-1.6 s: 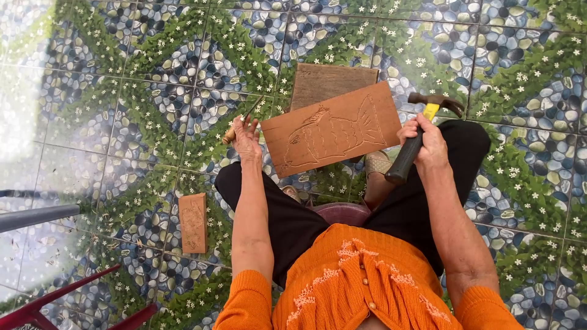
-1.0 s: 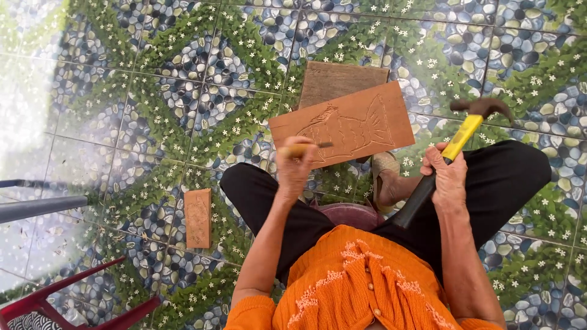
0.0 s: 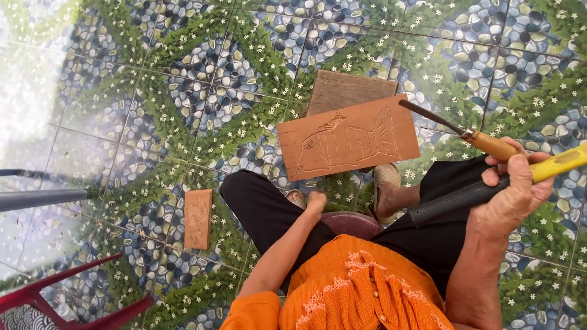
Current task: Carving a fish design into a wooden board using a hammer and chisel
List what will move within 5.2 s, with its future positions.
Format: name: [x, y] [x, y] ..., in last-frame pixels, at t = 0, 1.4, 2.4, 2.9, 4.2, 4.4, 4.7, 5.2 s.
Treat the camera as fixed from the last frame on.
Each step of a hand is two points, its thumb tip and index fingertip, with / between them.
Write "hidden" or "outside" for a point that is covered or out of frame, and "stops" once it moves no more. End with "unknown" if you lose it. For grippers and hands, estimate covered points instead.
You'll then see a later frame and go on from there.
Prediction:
claw hammer with yellow and black handle: [541, 171] [519, 170] [424, 183] [401, 188] stops
chisel with wooden handle: [466, 135] [433, 153] [323, 160] [308, 163] [307, 165] [313, 169] [318, 169] [321, 168]
reddish wooden board with fish carving: [349, 138] [354, 157] stops
low brown wooden stool: [352, 96] [339, 122] stops
left hand: [323, 197]/[325, 197] [362, 213]/[355, 217] [331, 158]/[327, 151] [312, 162]/[308, 156] [311, 163]/[306, 159] [319, 168]/[312, 163] [325, 169]/[318, 163] [329, 168]/[322, 164]
right hand: [516, 156]/[529, 160] [487, 164]/[502, 163] [409, 189]/[409, 187] [398, 187]/[389, 190] [397, 184]/[388, 184] [396, 184]/[388, 185] [394, 184]/[388, 186] [388, 188]/[387, 190]

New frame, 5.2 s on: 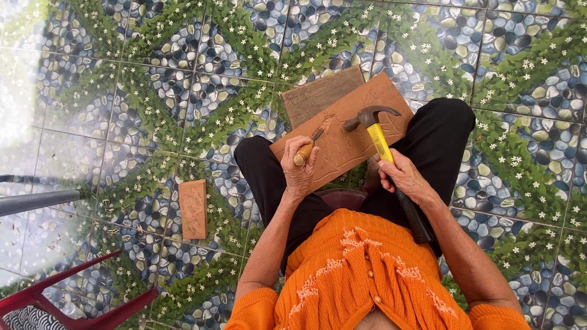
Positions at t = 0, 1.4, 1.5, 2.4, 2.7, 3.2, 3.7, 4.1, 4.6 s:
claw hammer with yellow and black handle: [388, 160] [347, 212] [349, 201] [348, 209] [345, 200] [348, 207] [350, 207] [351, 213] [349, 204]
right hand: [378, 161]/[378, 163] [345, 214]/[346, 207] [346, 209]/[349, 204] [347, 213]/[351, 207] [342, 206]/[347, 202] [346, 213]/[350, 207] [347, 213]/[350, 206] [349, 216]/[353, 210] [348, 210]/[353, 205]

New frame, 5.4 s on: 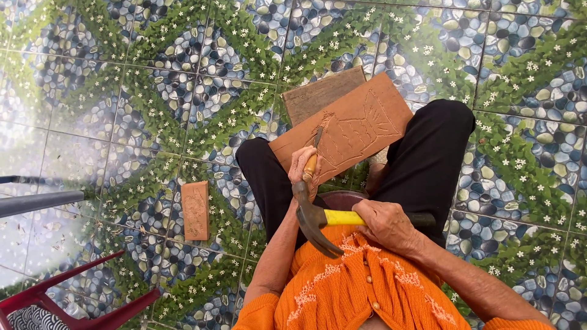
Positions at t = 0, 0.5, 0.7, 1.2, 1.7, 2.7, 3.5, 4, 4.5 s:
claw hammer with yellow and black handle: [353, 218] [355, 204] [353, 205] [352, 206] [351, 213] [407, 106] [395, 109] [402, 124] [373, 193]
chisel with wooden handle: [314, 152] [314, 150] [314, 151] [314, 149] [313, 149] [283, 128] [297, 128] [303, 152] [309, 155]
left hand: [321, 154]/[316, 149] [320, 154]/[316, 150] [321, 154]/[317, 149] [320, 151]/[314, 147] [320, 149]/[315, 146] [291, 119]/[286, 114] [302, 123]/[297, 118] [312, 150]/[305, 145] [318, 154]/[313, 150]
right hand: [350, 221]/[359, 215] [355, 211]/[362, 206] [354, 209]/[361, 204] [354, 212]/[362, 207] [350, 215]/[359, 210] [392, 99]/[398, 103] [383, 107]/[391, 96] [382, 125]/[383, 128] [373, 204]/[371, 194]

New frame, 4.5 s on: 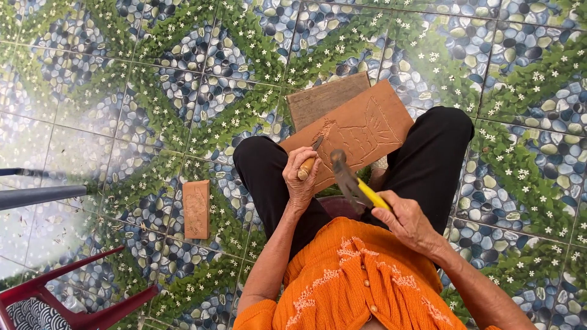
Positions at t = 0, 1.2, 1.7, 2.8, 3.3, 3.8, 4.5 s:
claw hammer with yellow and black handle: [374, 198] [351, 222] [352, 225] stops
right hand: [373, 209]/[372, 199] [349, 231]/[351, 220] [350, 234]/[350, 223] stops

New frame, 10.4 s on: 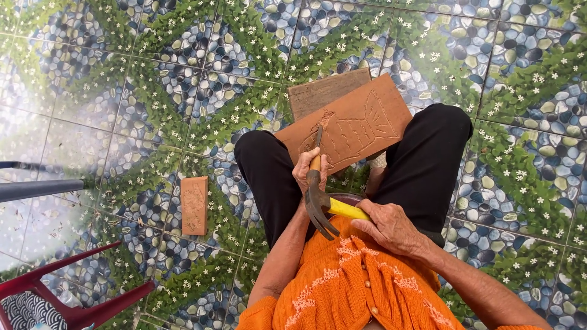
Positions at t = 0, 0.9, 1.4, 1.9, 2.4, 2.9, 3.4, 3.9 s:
left hand: [323, 154]/[319, 150] [326, 152]/[320, 146] [328, 149]/[322, 142] [327, 148]/[321, 143] [325, 146]/[321, 140] [318, 143]/[313, 138] [327, 146]/[321, 139] [326, 144]/[321, 138]

